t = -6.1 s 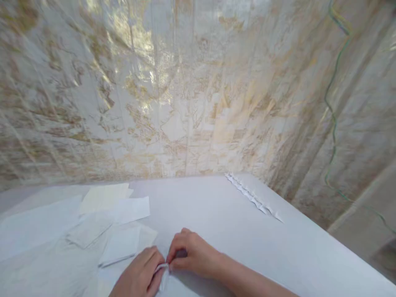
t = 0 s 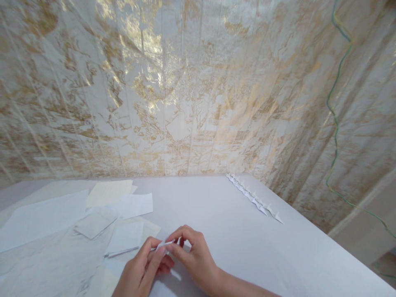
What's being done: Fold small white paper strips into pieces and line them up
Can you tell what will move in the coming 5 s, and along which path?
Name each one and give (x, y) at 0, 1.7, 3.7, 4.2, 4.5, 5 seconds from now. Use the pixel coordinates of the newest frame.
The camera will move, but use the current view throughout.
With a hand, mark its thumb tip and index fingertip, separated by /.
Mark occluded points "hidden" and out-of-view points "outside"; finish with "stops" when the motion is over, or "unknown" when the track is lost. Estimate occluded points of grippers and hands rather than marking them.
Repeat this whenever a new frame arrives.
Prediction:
small folded white paper piece: (163, 247) (165, 253) (173, 234) (172, 235) (173, 232) (170, 237)
right hand: (166, 245)/(165, 246) (169, 246)/(176, 256) (176, 230)/(182, 235) (176, 231)/(181, 236) (176, 226)/(182, 234) (174, 229)/(180, 238)

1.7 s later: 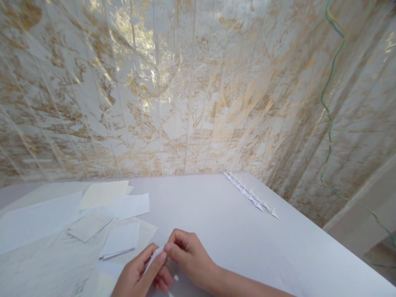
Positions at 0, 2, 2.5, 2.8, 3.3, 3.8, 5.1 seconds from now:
small folded white paper piece: (161, 253) (170, 234) (169, 235) (170, 232) (166, 237) (166, 239) (166, 242)
right hand: (164, 246)/(172, 256) (173, 230)/(178, 234) (172, 231)/(178, 235) (173, 226)/(179, 233) (170, 229)/(177, 238) (169, 232)/(175, 242) (171, 242)/(172, 239)

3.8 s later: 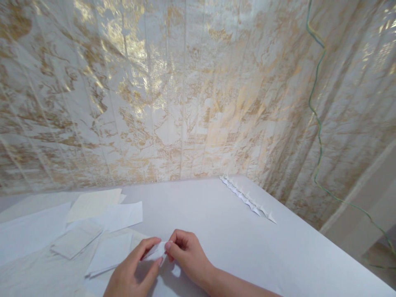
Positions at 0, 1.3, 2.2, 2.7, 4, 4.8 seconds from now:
small folded white paper piece: (158, 251) (158, 255) (159, 258) (157, 255) (158, 259) (161, 256)
left hand: (158, 256)/(159, 245) (160, 253)/(159, 253) (162, 251)/(158, 264) (159, 251)/(156, 266) (158, 249)/(157, 254) (158, 256)/(154, 266)
right hand: (162, 243)/(168, 254) (164, 254)/(165, 251) (157, 252)/(166, 251) (156, 255)/(164, 253) (157, 253)/(161, 259) (159, 251)/(164, 257)

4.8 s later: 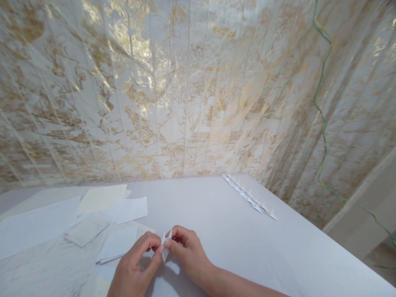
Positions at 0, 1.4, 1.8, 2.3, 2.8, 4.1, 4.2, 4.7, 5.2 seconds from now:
left hand: (163, 247)/(159, 256) (167, 246)/(158, 265) (170, 251)/(159, 264) (166, 244)/(162, 253) (165, 240)/(161, 250) (165, 243)/(162, 254) (164, 244)/(161, 255) (165, 244)/(161, 254) (158, 240)/(148, 255)
right hand: (163, 242)/(168, 248) (167, 238)/(172, 244) (168, 234)/(172, 238) (163, 239)/(165, 246) (167, 242)/(159, 246) (164, 239)/(167, 245) (163, 240)/(167, 247) (165, 238)/(167, 236) (166, 248)/(164, 249)

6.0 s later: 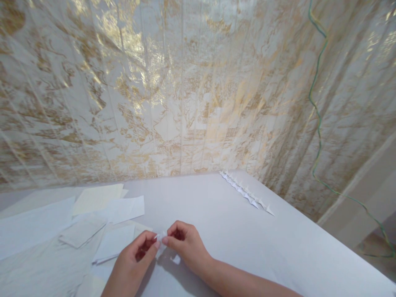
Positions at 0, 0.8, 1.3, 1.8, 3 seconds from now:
left hand: (162, 242)/(158, 249) (161, 238)/(150, 243) (165, 245)/(160, 242) (165, 249)/(155, 261) (163, 251)/(158, 259)
right hand: (160, 239)/(168, 239) (158, 244)/(169, 233) (163, 234)/(168, 246) (163, 233)/(166, 247) (162, 237)/(160, 251)

